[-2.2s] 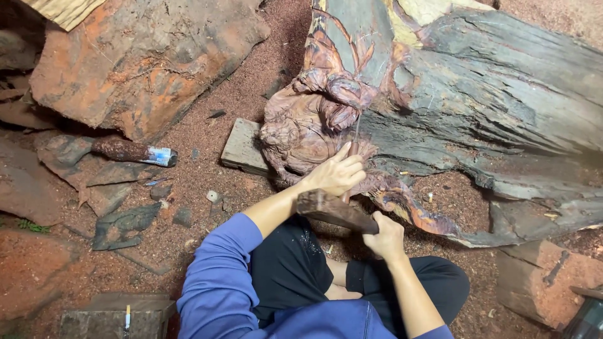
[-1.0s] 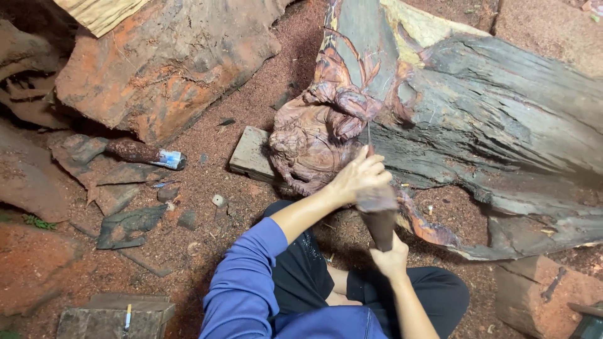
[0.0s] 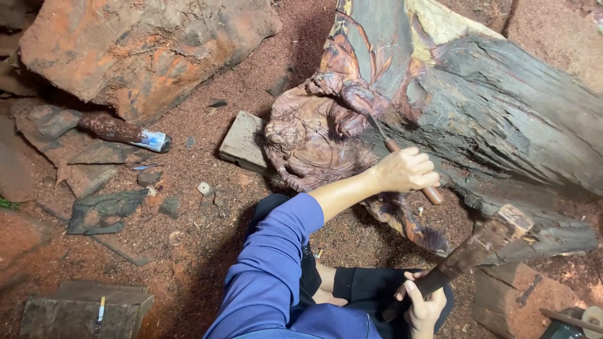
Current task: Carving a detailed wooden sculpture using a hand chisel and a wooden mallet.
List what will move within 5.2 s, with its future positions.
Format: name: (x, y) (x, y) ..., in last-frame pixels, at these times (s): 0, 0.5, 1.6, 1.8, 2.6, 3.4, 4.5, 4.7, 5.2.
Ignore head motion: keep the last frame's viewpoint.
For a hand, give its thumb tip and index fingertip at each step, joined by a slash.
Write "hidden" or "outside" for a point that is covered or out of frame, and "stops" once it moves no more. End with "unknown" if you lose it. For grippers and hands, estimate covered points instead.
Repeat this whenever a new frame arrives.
wood-handled chisel: (401, 158) (392, 155) (395, 159) (393, 157) (388, 156) (382, 155) (370, 165) (354, 207) (326, 196)
long wooden mallet: (457, 264) (425, 216) (435, 229) (428, 217) (443, 245) (421, 210) (399, 222) (375, 245) (357, 240)
left hand: (441, 179)/(426, 174) (428, 179)/(409, 177) (415, 176)/(407, 180) (417, 172)/(408, 177) (419, 177)/(409, 176) (411, 179)/(404, 173) (409, 184)/(395, 185) (383, 211)/(365, 216) (351, 190)/(341, 190)
right hand: (410, 284)/(416, 274) (379, 232)/(384, 234) (388, 230)/(391, 228) (388, 226)/(390, 225) (382, 228)/(385, 236) (365, 222)/(373, 230) (366, 245)/(371, 251) (362, 274)/(366, 272) (349, 268)/(350, 254)

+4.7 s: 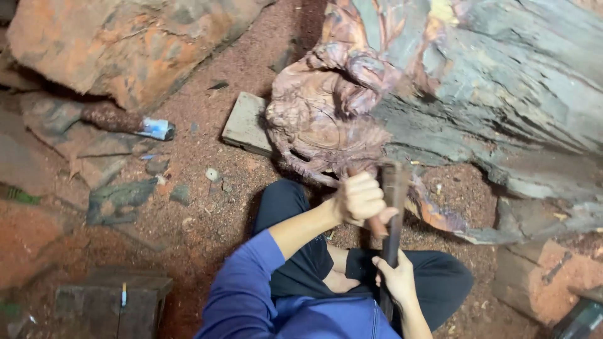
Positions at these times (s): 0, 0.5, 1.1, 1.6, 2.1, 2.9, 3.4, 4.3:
wood-handled chisel: (364, 200) (334, 188) (301, 166) (341, 79) (357, 68) (388, 73) (389, 54) (366, 62)
long wooden mallet: (392, 231) (373, 226) (371, 228) (384, 226) (454, 118) (502, 63) (505, 44) (385, 252)
left hand: (395, 205)/(376, 209) (361, 180)/(350, 181) (315, 162)/(308, 156) (356, 75)/(342, 67) (381, 70)/(367, 64) (408, 60)/(403, 67) (404, 60)/(396, 67) (383, 64)/(364, 52)
right hand: (377, 261)/(382, 258) (364, 254)/(366, 239) (361, 254)/(372, 231) (374, 257)/(378, 238) (454, 175)/(477, 144) (506, 51)/(510, 33) (533, 63)/(534, 52) (371, 265)/(374, 259)

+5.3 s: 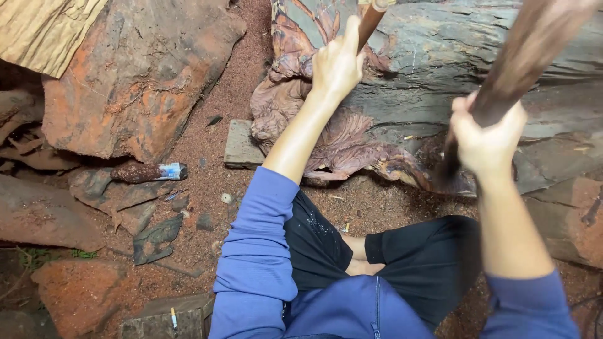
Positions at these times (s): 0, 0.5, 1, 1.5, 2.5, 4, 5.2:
wood-handled chisel: (358, 40) (358, 41) (357, 42) (343, 49) (326, 48) (347, 64) (385, 108)
long wooden mallet: (504, 85) (470, 46) (484, 39) (500, 83) (476, 78) (437, 51) (437, 169)
left hand: (358, 53)/(351, 19) (357, 50)/(352, 20) (358, 54)/(351, 22) (353, 54)/(340, 22) (340, 54)/(323, 48) (352, 59)/(349, 48) (405, 110)/(400, 107)
right hand: (456, 118)/(465, 100) (490, 55)/(501, 23) (500, 72)/(513, 36) (480, 103)/(489, 76) (462, 125)/(473, 102) (457, 90)/(473, 64) (413, 195)/(418, 193)

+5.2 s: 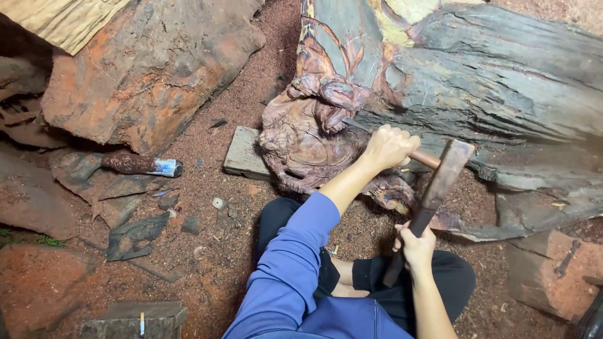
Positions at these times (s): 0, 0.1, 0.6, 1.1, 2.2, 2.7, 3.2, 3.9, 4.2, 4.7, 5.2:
wood-handled chisel: (391, 143) (393, 143) (399, 154) (363, 247) (357, 174) (358, 166) (352, 164) (358, 170) (357, 167) (361, 167) (350, 154)
long wooden mallet: (430, 207) (443, 204) (416, 229) (362, 265) (405, 271) (420, 222) (397, 204) (411, 215) (405, 217) (392, 201) (407, 197)
left hand: (409, 148)/(406, 145) (407, 149)/(405, 144) (433, 160)/(416, 150) (384, 248)/(373, 247) (374, 179)/(370, 176) (378, 165)/(372, 168) (373, 165)/(368, 167) (380, 175)/(374, 176) (376, 168)/(371, 170) (376, 171)/(373, 165) (373, 153)/(366, 153)
right hand: (405, 228)/(409, 227) (412, 224)/(415, 221) (398, 253)/(402, 252) (379, 325)/(382, 313) (410, 317)/(405, 298) (400, 246)/(395, 240) (371, 222)/(374, 222) (386, 234)/(387, 235) (376, 231)/(377, 231) (369, 224)/(373, 223) (370, 217)/(374, 214)

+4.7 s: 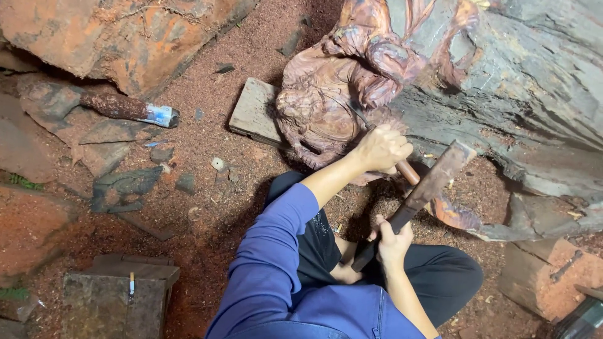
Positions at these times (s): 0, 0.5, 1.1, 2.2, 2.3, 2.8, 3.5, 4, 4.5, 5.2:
wood-handled chisel: (386, 151) (385, 138) (385, 135) (385, 126) (382, 126) (374, 173) (357, 190) (318, 166) (298, 141) (299, 148)
long wooden mallet: (415, 202) (436, 206) (438, 199) (438, 190) (426, 182) (417, 209) (370, 232) (363, 233) (353, 232) (354, 230)
left hand: (402, 160)/(401, 152) (412, 145)/(404, 142) (404, 145)/(402, 134) (419, 133)/(409, 135) (419, 134)/(408, 136) (403, 177)/(391, 179) (382, 202)/(374, 201) (341, 159)/(337, 160) (306, 138)/(297, 134) (313, 147)/(310, 143)
right hand: (381, 219)/(386, 220) (387, 215)/(392, 213) (386, 208)/(393, 208) (386, 206)/(394, 206) (385, 208)/(392, 209) (381, 226)/(390, 226) (360, 256)/(354, 245) (352, 256)/(347, 248) (341, 255)/(338, 248) (341, 255)/(336, 246)

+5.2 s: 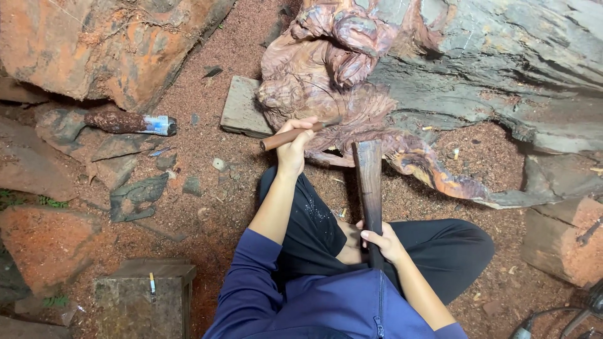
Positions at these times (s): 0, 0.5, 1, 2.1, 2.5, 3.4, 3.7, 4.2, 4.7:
wood-handled chisel: (300, 134) (309, 134) hidden (330, 123) (339, 108) (359, 83) (357, 81) (368, 97) (375, 97)
long wooden mallet: (372, 207) (373, 209) (349, 203) (377, 231) (397, 228) (399, 228) (404, 226) (439, 157) (443, 128)
left hand: (312, 130)/(309, 127) (323, 129)/(322, 127) (348, 136)/(348, 134) (343, 125)/(343, 122) (357, 110)/(352, 102) (382, 93)/(363, 79) (379, 95)/(363, 83) (384, 101)/(373, 84) (386, 98)/(379, 77)
right hand: (362, 233)/(357, 226) (360, 232)/(365, 224) (351, 235)/(361, 222) (375, 265)/(375, 254) (384, 255)/(391, 231) (383, 246)/(392, 228) (388, 244)/(397, 226) (425, 195)/(445, 173) (451, 141)/(475, 129)

